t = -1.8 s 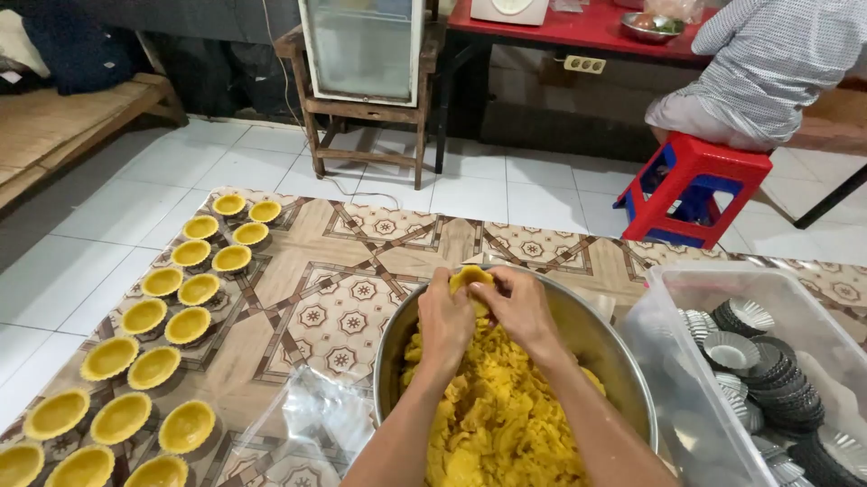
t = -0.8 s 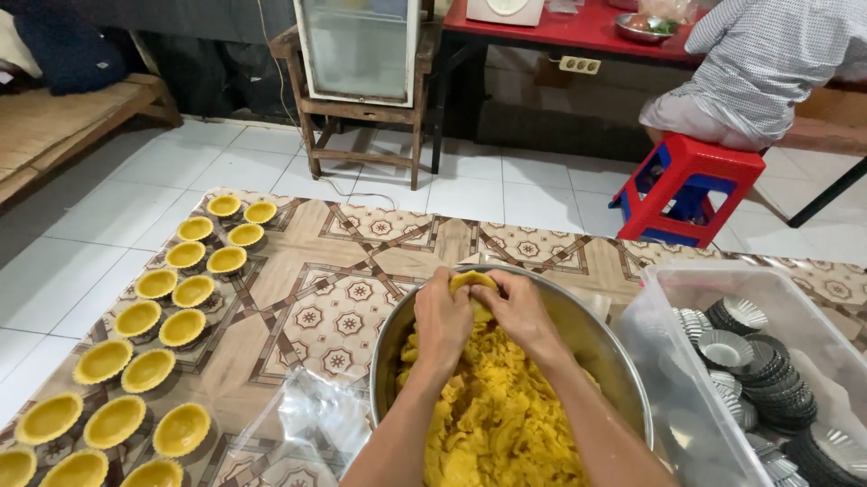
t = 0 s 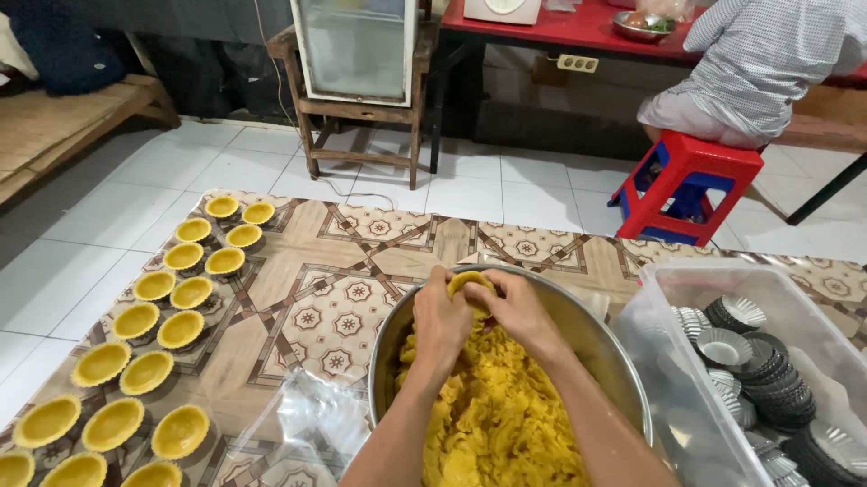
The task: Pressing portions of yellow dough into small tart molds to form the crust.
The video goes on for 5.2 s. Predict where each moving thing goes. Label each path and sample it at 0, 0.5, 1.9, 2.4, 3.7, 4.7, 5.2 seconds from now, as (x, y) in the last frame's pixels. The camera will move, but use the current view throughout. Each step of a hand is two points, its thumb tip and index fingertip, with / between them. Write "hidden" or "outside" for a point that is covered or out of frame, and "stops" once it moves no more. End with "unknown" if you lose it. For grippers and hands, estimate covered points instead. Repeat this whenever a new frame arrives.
right hand: (463, 281)/(464, 288) (469, 290)/(468, 293) (469, 286)/(465, 290) (469, 286)/(469, 286) (471, 288)/(469, 295) (474, 289)/(469, 291) (480, 287)/(473, 297)

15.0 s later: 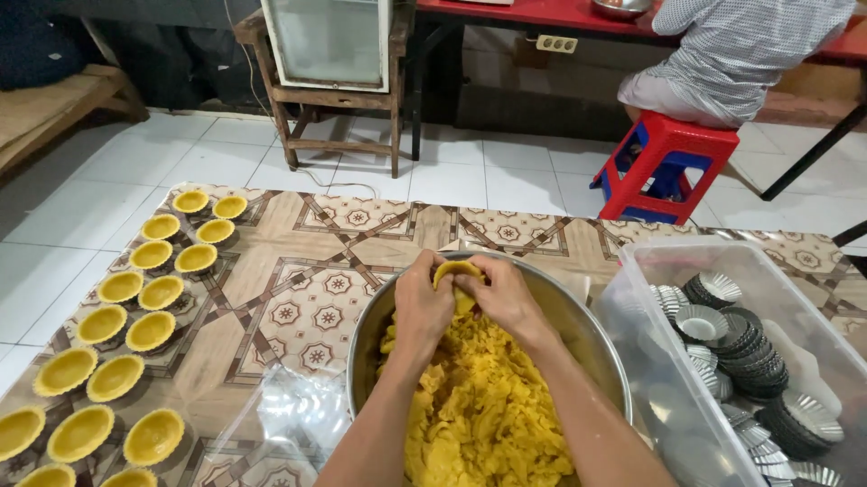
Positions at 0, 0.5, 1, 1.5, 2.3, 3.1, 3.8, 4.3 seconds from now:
dough-lined tart mold: (458, 275) (452, 273) (458, 274) (455, 277) (452, 272) (446, 273) (439, 269) (445, 274)
left hand: (456, 280)/(458, 274) (449, 282)/(452, 274) (456, 280)/(458, 272) (450, 285)/(453, 276) (449, 274)/(452, 267) (442, 274)/(443, 264) (438, 269)/(439, 270) (438, 266)/(430, 255)
right hand: (454, 278)/(451, 282) (449, 278)/(446, 275) (453, 277)/(455, 279) (455, 279)/(453, 279) (451, 277)/(453, 279) (441, 275)/(444, 272) (434, 267)/(438, 273) (455, 247)/(454, 268)

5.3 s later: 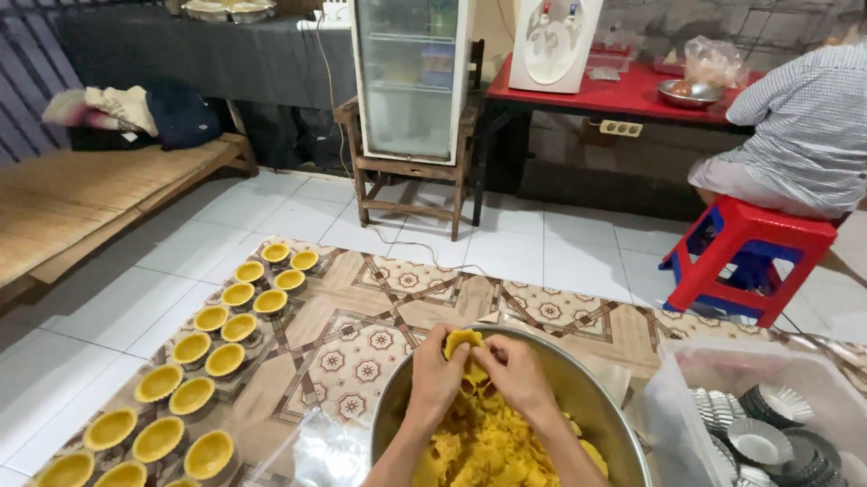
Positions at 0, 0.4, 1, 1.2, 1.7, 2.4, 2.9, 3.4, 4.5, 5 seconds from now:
dough-lined tart mold: (465, 346) (480, 346) (484, 352) (480, 356) (484, 352) (487, 355) (486, 360) (481, 359) (481, 357) (473, 347)
left hand: (466, 342)/(467, 341) (468, 343)/(470, 350) (480, 352)/(486, 347) (469, 352)/(477, 352) (475, 352)/(472, 348) (482, 354)/(483, 346) (472, 353)/(475, 356) (469, 356)/(473, 351) (479, 351)/(485, 344) (472, 344)/(479, 334)
right hand: (474, 353)/(473, 362) (480, 346)/(480, 357) (482, 352)/(478, 357) (474, 362)/(471, 364) (485, 352)/(491, 372) (484, 355)/(481, 359) (482, 358)/(483, 370) (481, 359)/(478, 367) (506, 331)/(497, 355) (491, 339)/(482, 349)

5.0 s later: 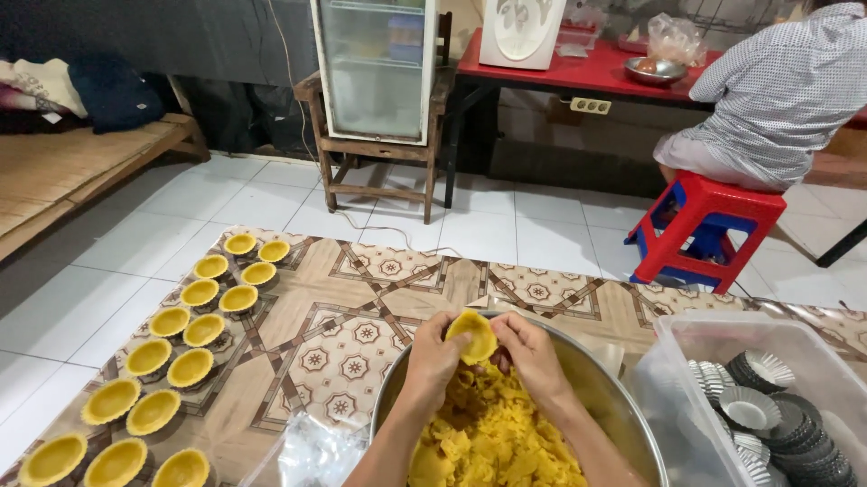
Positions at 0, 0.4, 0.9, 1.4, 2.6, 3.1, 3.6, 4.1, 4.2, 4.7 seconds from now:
dough-lined tart mold: (471, 335) (474, 345) (485, 356) (475, 355) (480, 346) (475, 352) (482, 334) (481, 340) stops
left hand: (470, 333)/(476, 321) (473, 341)/(472, 332) (493, 354)/(480, 311) (478, 348)/(477, 337) (473, 337)/(484, 320) (473, 337)/(477, 334) (466, 307)/(477, 330) (472, 307)/(485, 333) (468, 307)/(469, 337) (466, 304)/(476, 332)
right hand: (491, 326)/(481, 337) (488, 325)/(471, 340) (492, 328)/(483, 346) (495, 331)/(477, 339) (487, 327)/(478, 334) (497, 317)/(475, 331) (495, 322)/(484, 324) (506, 318)/(488, 332) (504, 312)/(485, 340) (498, 336)/(487, 337)

